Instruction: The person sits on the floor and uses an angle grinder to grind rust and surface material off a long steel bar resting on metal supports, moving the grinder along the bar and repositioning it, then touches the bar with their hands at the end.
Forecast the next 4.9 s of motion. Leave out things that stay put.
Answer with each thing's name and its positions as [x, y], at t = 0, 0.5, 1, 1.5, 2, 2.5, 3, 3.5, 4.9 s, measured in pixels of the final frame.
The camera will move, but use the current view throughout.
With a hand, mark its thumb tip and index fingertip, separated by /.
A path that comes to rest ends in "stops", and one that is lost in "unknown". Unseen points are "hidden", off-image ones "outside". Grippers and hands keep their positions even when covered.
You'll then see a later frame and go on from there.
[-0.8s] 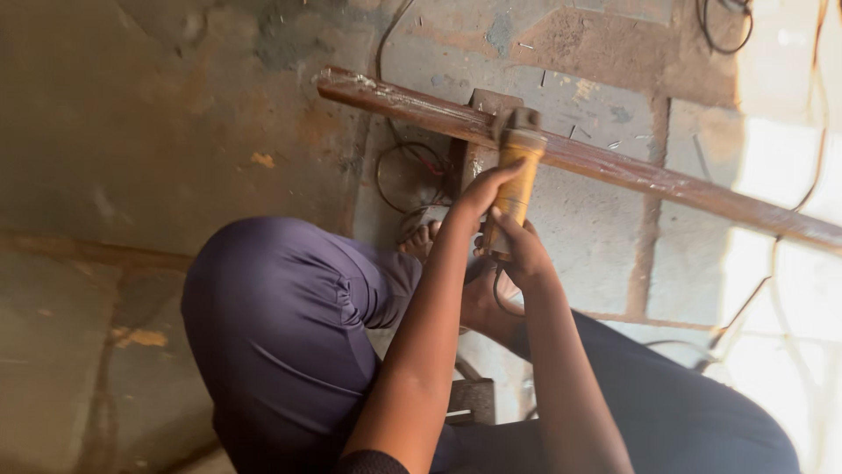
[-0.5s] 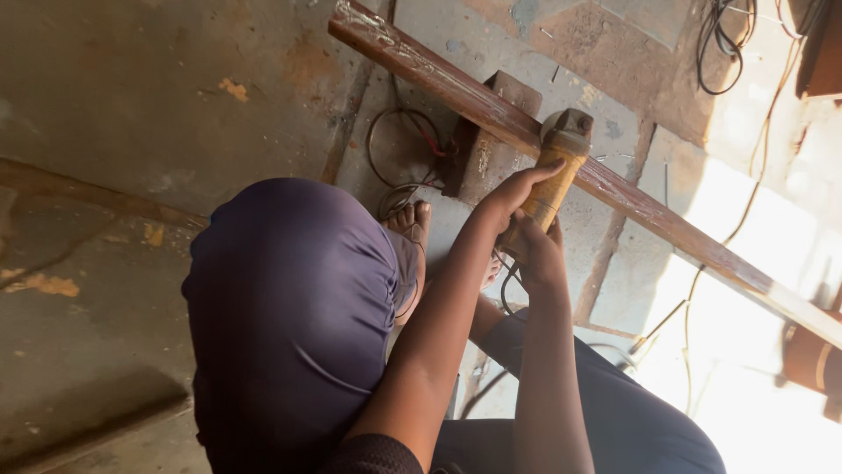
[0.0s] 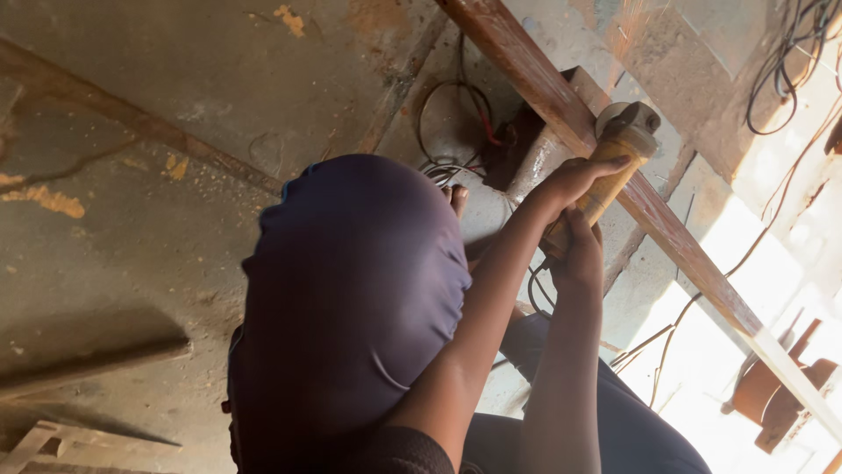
yellow angle grinder: [604, 179] [591, 155] [551, 112] [487, 55] [604, 189] [487, 92] [574, 175] [574, 216] outside
left hand: [633, 156]/[612, 175] [620, 126]/[602, 151] [575, 86]/[570, 109] [490, 13]/[504, 44] [630, 173]/[610, 188] [498, 59]/[503, 78] [601, 157]/[574, 166] [599, 205]/[585, 211] outside
right hand: [575, 208]/[567, 198] [558, 187]/[555, 174] [520, 157]/[518, 145] [463, 105]/[476, 83] [562, 217]/[562, 204] [465, 143]/[468, 131] [540, 204]/[521, 200] [553, 237]/[536, 229] [707, 185]/[802, 192]

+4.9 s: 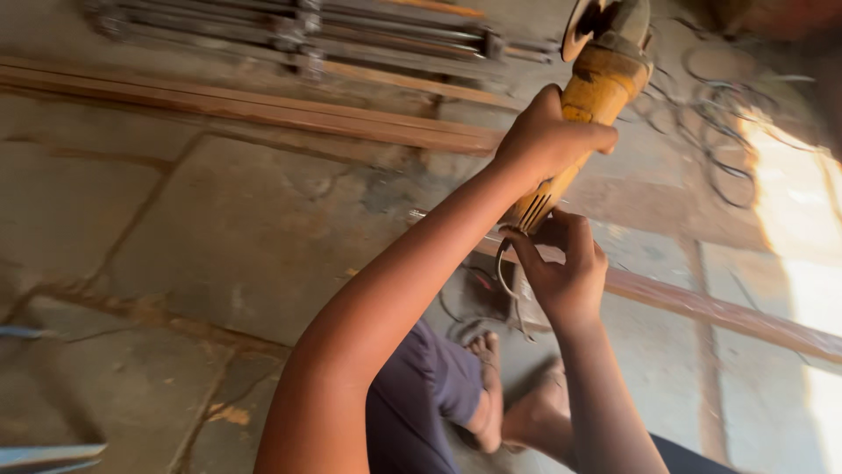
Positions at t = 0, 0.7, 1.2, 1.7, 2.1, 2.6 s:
yellow angle grinder: [587, 112] [378, 220] [323, 309] [330, 315] stops
left hand: [608, 142]/[573, 118] [396, 247]/[361, 223] [349, 314]/[312, 313] [350, 316]/[318, 312] [399, 309]/[387, 284] [441, 264]/[448, 223]
right hand: [510, 235]/[549, 217] [499, 341]/[508, 323] unknown

